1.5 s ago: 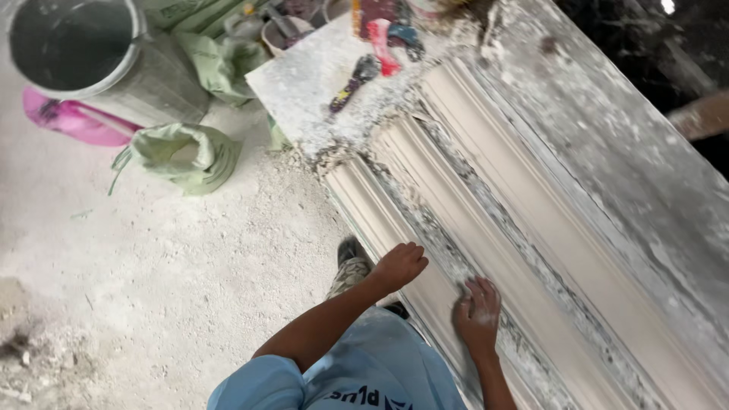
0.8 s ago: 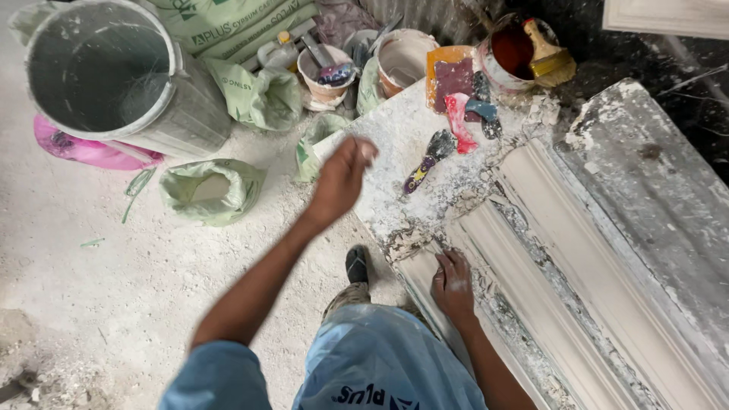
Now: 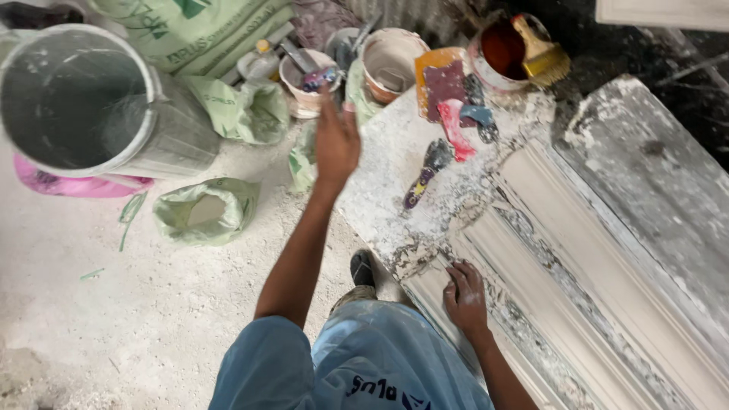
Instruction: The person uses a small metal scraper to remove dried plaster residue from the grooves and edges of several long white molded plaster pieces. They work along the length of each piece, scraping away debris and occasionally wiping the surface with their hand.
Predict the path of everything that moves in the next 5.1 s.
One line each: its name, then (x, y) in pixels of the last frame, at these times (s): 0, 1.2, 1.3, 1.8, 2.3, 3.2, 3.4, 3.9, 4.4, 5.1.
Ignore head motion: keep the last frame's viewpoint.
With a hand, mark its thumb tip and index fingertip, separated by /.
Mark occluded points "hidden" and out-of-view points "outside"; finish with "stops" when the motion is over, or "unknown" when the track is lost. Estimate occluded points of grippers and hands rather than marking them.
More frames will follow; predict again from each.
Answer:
small metal scraper with purple handle: (427, 174) (344, 163) (346, 161) (355, 171) (345, 180) (410, 253) (407, 274) (481, 320) (509, 315) (488, 189)
left hand: (350, 107)/(322, 84) (352, 163)/(349, 151) (355, 159)/(351, 152) (368, 179)/(371, 148) (360, 179)/(358, 172) (408, 274)/(405, 255) (411, 288)/(404, 278) (465, 320)/(461, 317) (494, 309)/(494, 309) (484, 190)/(485, 180)
right hand: (450, 283)/(449, 270) (425, 283)/(423, 268) (419, 280)/(420, 267) (424, 277)/(427, 273) (434, 299)/(437, 284) (438, 305)/(439, 295) (441, 311)/(443, 295) (490, 368)/(489, 360) (478, 359)/(491, 328) (528, 187)/(525, 179)

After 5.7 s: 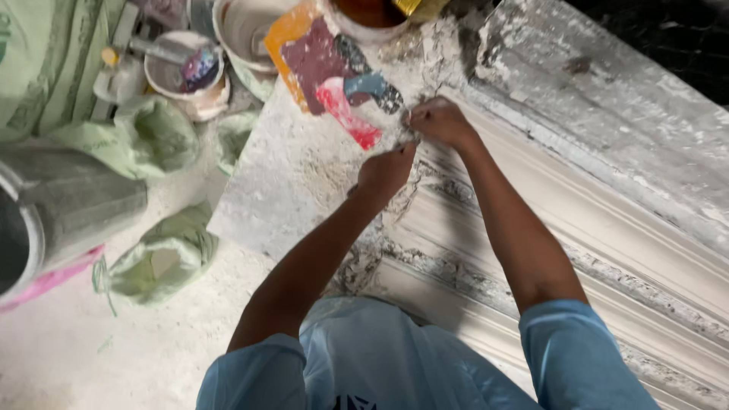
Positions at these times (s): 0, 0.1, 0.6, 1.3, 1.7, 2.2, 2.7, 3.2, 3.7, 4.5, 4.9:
small metal scraper with purple handle: (395, 150) (398, 148) (402, 152) (397, 141) (400, 148) (411, 142) (399, 152) (393, 154) (411, 142) (394, 155) (386, 151)
left hand: (404, 157)/(403, 151) (405, 160)/(402, 152) (408, 161)/(405, 158) (406, 149)/(404, 141) (403, 162)/(401, 150) (416, 148)/(413, 143) (402, 160)/(400, 150) (399, 163)/(399, 152) (413, 153)/(413, 144) (397, 167)/(397, 153) (392, 161)/(395, 147)
right hand: (403, 121)/(408, 120) (407, 117)/(412, 126) (428, 110)/(417, 113) (440, 99)/(426, 103) (439, 107)/(425, 112) (438, 107)/(421, 106) (421, 118)/(415, 113) (429, 129)/(422, 132) (442, 104)/(426, 105) (437, 112)/(428, 122) (436, 129)/(443, 135)

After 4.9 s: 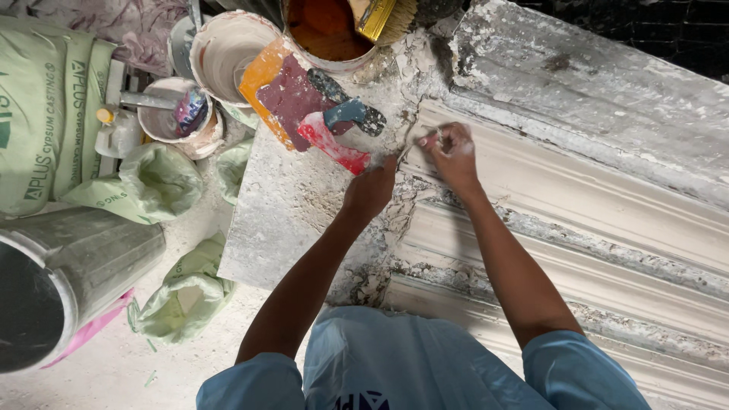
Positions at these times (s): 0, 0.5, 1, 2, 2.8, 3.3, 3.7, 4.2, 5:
small metal scraper with purple handle: (379, 166) (392, 162) (377, 170) (378, 153) (383, 143) (380, 158) (390, 136) (386, 141) (411, 124)
left hand: (387, 175)/(388, 161) (396, 168)/(393, 149) (391, 170)/(390, 158) (390, 151)/(391, 141) (401, 141)/(400, 140) (393, 154)/(393, 145) (404, 138)/(402, 136) (398, 144)/(400, 134) (415, 117)/(413, 116)
right hand: (424, 138)/(432, 143) (440, 136)/(446, 141) (442, 136)/(447, 136) (436, 133)/(440, 132) (437, 133)/(441, 130) (433, 133)/(437, 132) (434, 129)/(437, 126) (436, 136)/(437, 131) (436, 140)/(436, 126)

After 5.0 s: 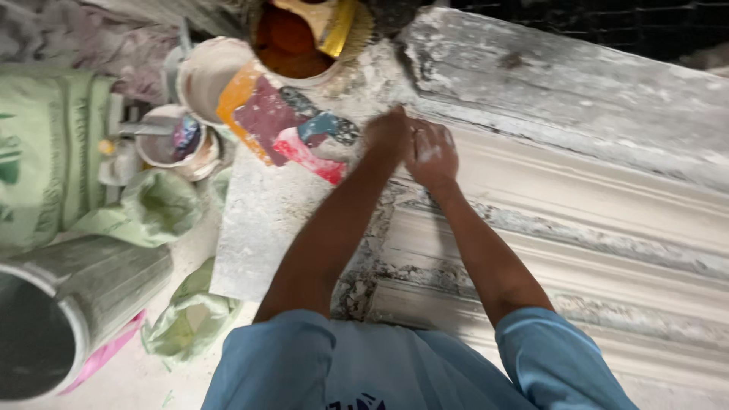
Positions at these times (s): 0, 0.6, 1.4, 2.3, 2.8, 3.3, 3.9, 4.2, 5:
small metal scraper with purple handle: (390, 128) (387, 136) (371, 177) (365, 179) (355, 186) (365, 255) (476, 240) (524, 248) (429, 220)
left hand: (393, 121)/(391, 120) (389, 135)/(389, 123) (376, 187)/(371, 172) (373, 191)/(371, 177) (365, 193)/(358, 169) (361, 252)/(372, 245) (449, 252)/(443, 227) (488, 247)/(483, 235) (408, 227)/(410, 219)
right hand: (412, 141)/(411, 128) (416, 139)/(419, 137) (423, 142)/(423, 138) (423, 142)/(425, 141) (421, 139)/(425, 139) (427, 242)/(426, 250) (487, 258)/(480, 232) (528, 256)/(519, 237) (445, 230)/(439, 213)

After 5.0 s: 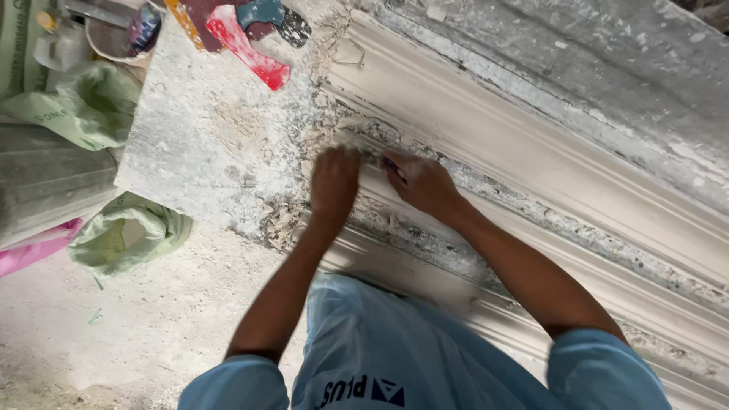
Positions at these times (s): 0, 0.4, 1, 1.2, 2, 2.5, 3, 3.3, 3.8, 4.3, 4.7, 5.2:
small metal scraper with purple handle: (378, 158) (412, 171) (445, 196) (404, 215) (401, 205) (446, 110) (430, 91) (415, 78) (436, 109) (395, 52) (430, 59) (495, 108)
left hand: (358, 165)/(362, 157) (382, 173)/(389, 165) (419, 213)/(407, 183) (412, 227)/(414, 228) (391, 223)/(392, 203) (411, 117)/(416, 86) (400, 94)/(396, 89) (389, 81)/(389, 75) (433, 122)/(439, 118) (365, 34)/(400, 46) (406, 31)/(424, 41) (477, 97)/(485, 96)
right hand: (392, 171)/(391, 154) (415, 184)/(411, 168) (452, 221)/(460, 200) (394, 264)/(408, 229) (462, 260)/(465, 248) (447, 139)/(457, 109) (434, 105)/(425, 80) (422, 91)/(418, 76) (428, 205)/(450, 163) (560, 237)/(581, 229) (556, 237)/(576, 225) (552, 237)/(573, 224)

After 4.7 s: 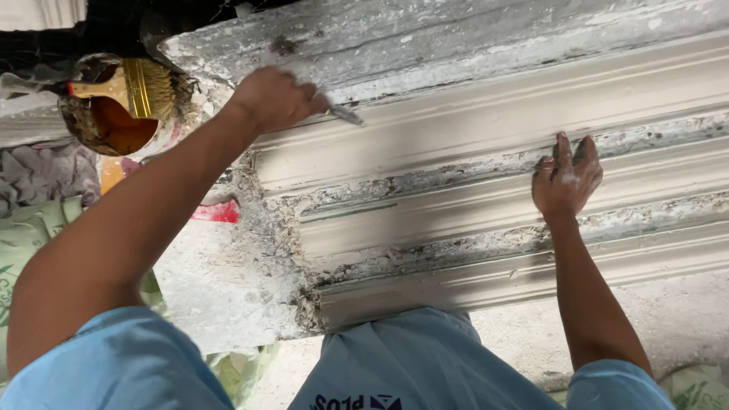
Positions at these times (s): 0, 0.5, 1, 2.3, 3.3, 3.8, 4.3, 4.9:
small metal scraper with purple handle: (326, 107) (408, 99) (441, 96) (478, 75) outside outside outside outside
left hand: (291, 105)/(311, 99) (386, 102)/(393, 95) (422, 100)/(430, 92) (472, 89)/(475, 69) outside outside outside outside
right hand: (550, 157)/(561, 134) (548, 158)/(559, 134) (544, 156)/(556, 137) (715, 112)/outside (688, 145)/(704, 115) outside outside outside

